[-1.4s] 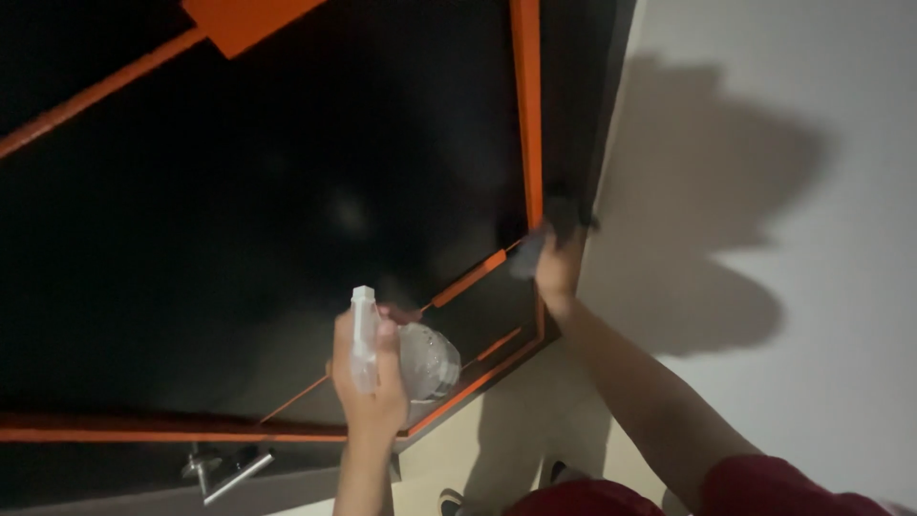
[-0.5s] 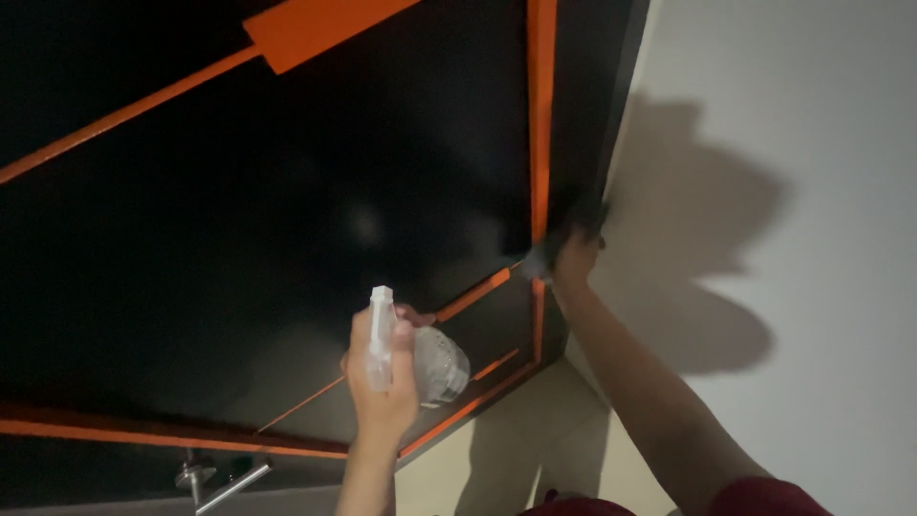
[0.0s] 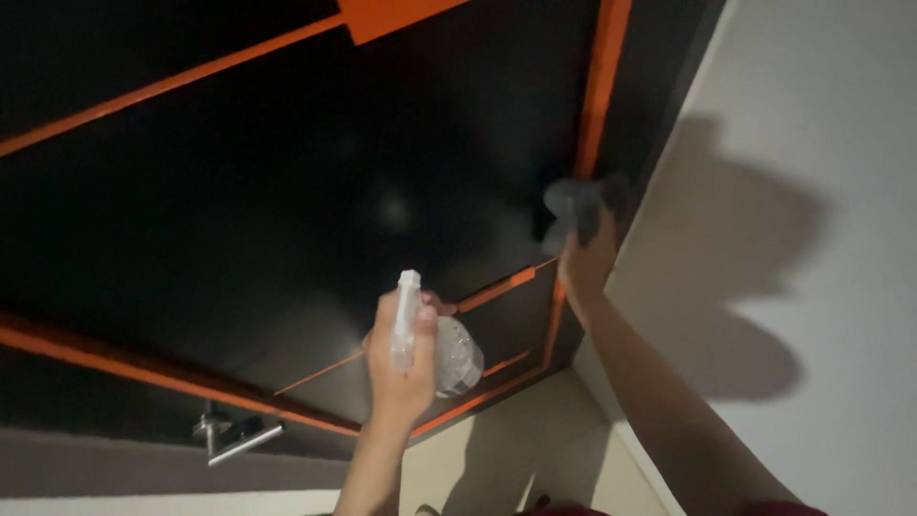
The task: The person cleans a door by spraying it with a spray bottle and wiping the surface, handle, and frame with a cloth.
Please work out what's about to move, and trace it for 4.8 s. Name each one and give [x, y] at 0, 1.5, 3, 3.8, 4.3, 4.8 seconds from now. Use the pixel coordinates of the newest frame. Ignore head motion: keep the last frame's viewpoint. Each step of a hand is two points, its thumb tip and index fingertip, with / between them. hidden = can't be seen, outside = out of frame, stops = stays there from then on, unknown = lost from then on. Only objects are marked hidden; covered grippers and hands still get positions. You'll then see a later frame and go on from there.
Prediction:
clear spray bottle with white nozzle: [434, 341] [198, 458] outside outside outside outside
grey cleaning cloth: [580, 209] [459, 172] outside [178, 365] [76, 316] [264, 376]
left hand: [426, 311]/[426, 298] [188, 425]/[196, 406] outside outside outside outside
right hand: [577, 222]/[596, 198] [423, 201]/[457, 163] outside [177, 418]/[175, 410] [90, 364]/[67, 353] [261, 438]/[248, 431]

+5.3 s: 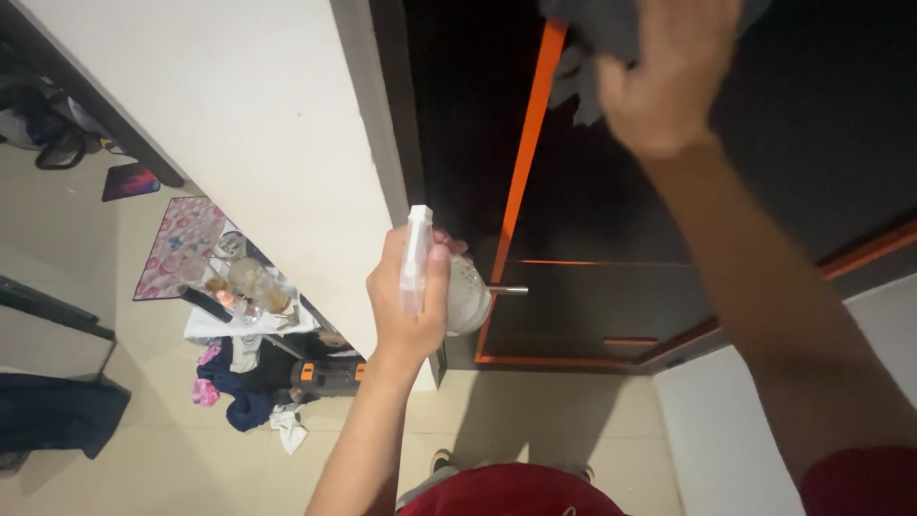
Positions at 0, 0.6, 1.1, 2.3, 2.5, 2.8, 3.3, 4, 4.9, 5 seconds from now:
clear spray bottle with white nozzle: [443, 280] [461, 281] [471, 279] [536, 274] [545, 276] [534, 278] [510, 282] [486, 288] [490, 282] [494, 284]
grey cleaning cloth: [630, 32] [564, 261] [697, 202] [750, 236] [785, 246] [778, 251] [624, 253] [548, 257] [757, 121] [696, 101]
left hand: [437, 246]/[438, 230] [463, 245]/[461, 229] [469, 243]/[468, 232] [537, 243]/[530, 231] [546, 243]/[539, 231] [535, 245]/[526, 236] [506, 250]/[501, 237] [481, 255]/[475, 244] [487, 251]/[481, 240] [490, 249]/[484, 235]
right hand: [632, 46]/outside [564, 286]/[528, 276] [684, 210]/[713, 170] [748, 251]/[801, 244] [796, 242]/[833, 267] [794, 252]/[796, 254] [639, 254]/[649, 276] [572, 247]/[540, 238] [749, 120]/[805, 125] [657, 120]/[735, 97]

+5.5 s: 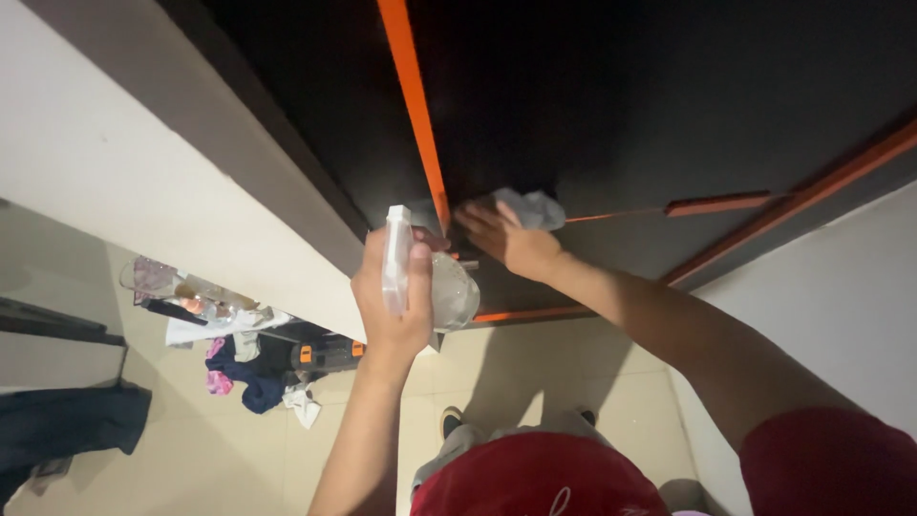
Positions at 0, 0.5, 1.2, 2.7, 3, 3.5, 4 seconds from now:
clear spray bottle with white nozzle: [428, 281] [440, 284] [522, 264] [472, 278] [430, 283] [459, 293] [471, 267]
grey cleaning cloth: [521, 212] [621, 211] [652, 275] [576, 224] [772, 116] [672, 111] [664, 118]
left hand: [421, 243]/[416, 232] [434, 250]/[429, 241] [524, 231]/[516, 220] [467, 240]/[462, 231] [423, 248]/[420, 238] [462, 261]/[460, 249] [470, 229]/[468, 223]
right hand: [494, 248]/[468, 231] [611, 236]/[593, 209] [670, 276]/[697, 265] [578, 252]/[577, 211] [751, 115]/[818, 120] [643, 163]/[694, 126] [640, 142]/[689, 113]

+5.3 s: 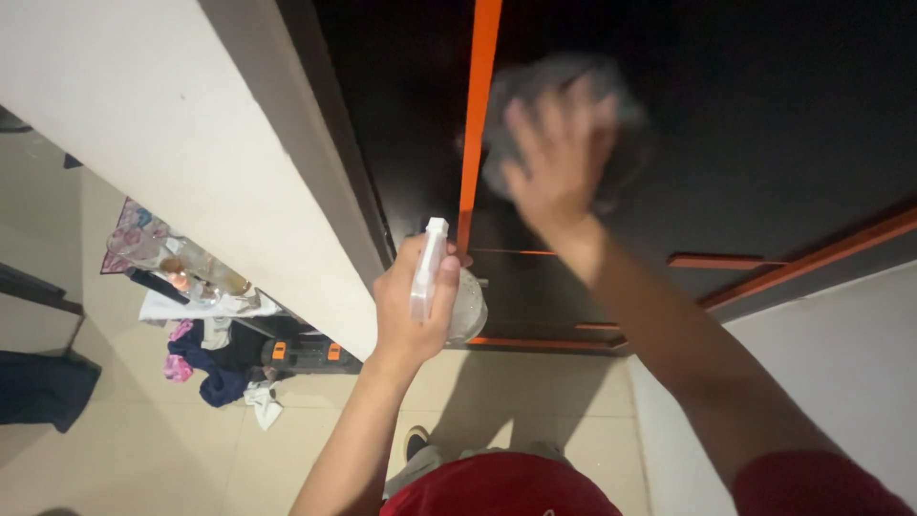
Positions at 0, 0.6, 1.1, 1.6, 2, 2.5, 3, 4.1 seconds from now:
clear spray bottle with white nozzle: [447, 291] [413, 305] [409, 304] [404, 312] [421, 308] [420, 331] [468, 305] [573, 302]
grey cleaning cloth: [565, 132] [668, 190] [540, 211] [624, 238] [549, 250] [534, 291] [684, 241] [653, 295]
left hand: [451, 257]/[446, 246] [414, 275]/[413, 261] [406, 267]/[404, 254] [402, 280]/[400, 266] [420, 276]/[417, 265] [424, 300]/[416, 287] [471, 274]/[465, 268] [579, 271]/[565, 259]
right hand: [512, 158]/[518, 108] [643, 212]/[656, 179] [500, 235]/[492, 203] [591, 275]/[588, 238] [524, 263]/[505, 248] [505, 308]/[487, 295] [671, 257]/[707, 239] [730, 292]/[716, 285]

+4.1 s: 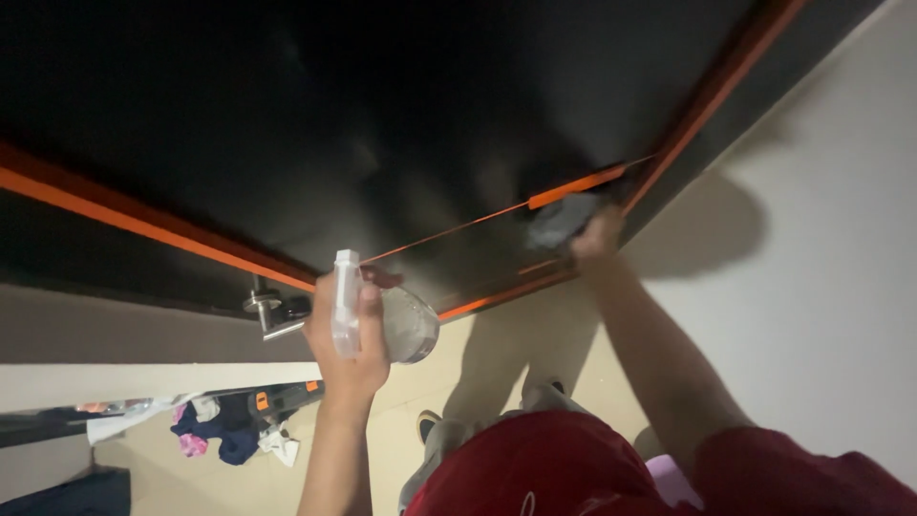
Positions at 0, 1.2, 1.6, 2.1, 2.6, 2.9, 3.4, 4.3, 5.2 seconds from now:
clear spray bottle with white nozzle: [383, 317] [273, 412] [240, 425] [319, 375] [370, 356] [379, 346] [334, 358] [228, 419] [259, 435]
grey cleaning cloth: [567, 219] [381, 286] [386, 276] [504, 229] [618, 200] [589, 189] [593, 198] [428, 246] [225, 176]
left hand: [372, 285]/[365, 271] [256, 388]/[255, 369] [227, 398]/[229, 381] [304, 345]/[305, 327] [362, 324]/[358, 310] [371, 317]/[367, 301] [319, 331]/[314, 311] [210, 393]/[214, 375] [251, 409]/[253, 391]
right hand: [638, 191]/[626, 187] [396, 251]/[344, 260] [412, 256]/[378, 255] [538, 210]/[515, 201] [652, 178]/[640, 171] [593, 180]/[625, 175] [591, 205]/[596, 198] [400, 274]/[372, 269] [258, 202]/[197, 168]

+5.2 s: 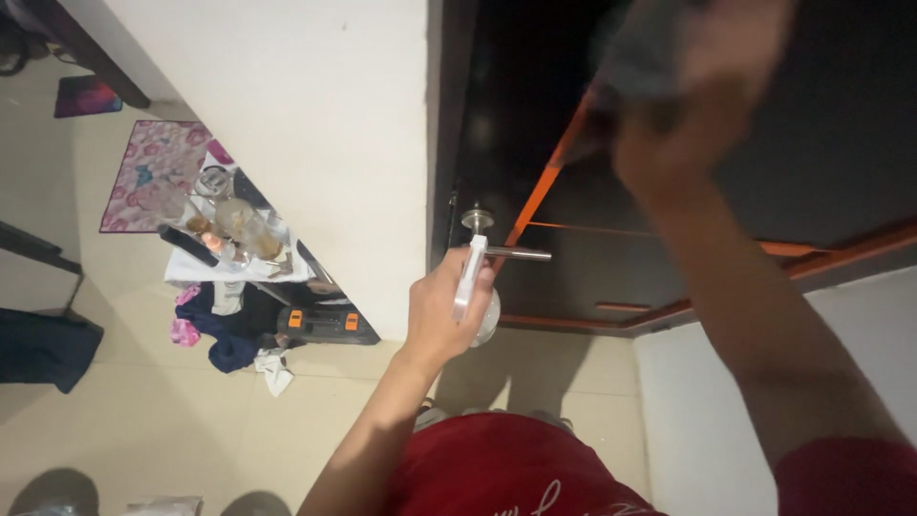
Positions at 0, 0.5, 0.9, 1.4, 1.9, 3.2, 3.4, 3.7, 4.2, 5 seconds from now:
clear spray bottle with white nozzle: [476, 297] [467, 299] [465, 301] [468, 291] [472, 253] [500, 230] [525, 228] [589, 241] [642, 244] [632, 256]
grey cleaning cloth: [659, 50] [540, 207] [562, 140] [540, 146] [588, 41] [588, 79] [615, 153] [708, 142] [730, 175] [812, 185]
left hand: [486, 269]/[480, 257] [476, 271]/[470, 259] [471, 272]/[466, 259] [481, 265]/[477, 251] [484, 225]/[479, 211] [510, 193]/[509, 182] [533, 186]/[531, 173] [598, 207]/[592, 195] [657, 211]/[644, 198] [646, 221]/[633, 211]
right hand: [635, 88]/[676, 30] [516, 226]/[492, 210] [570, 163]/[562, 141] [518, 182]/[502, 154] [550, 81]/[529, 44] [555, 113]/[529, 92] [575, 183]/[553, 175] [705, 153]/[708, 136] [730, 187]/[748, 157] [786, 182]/[856, 178]

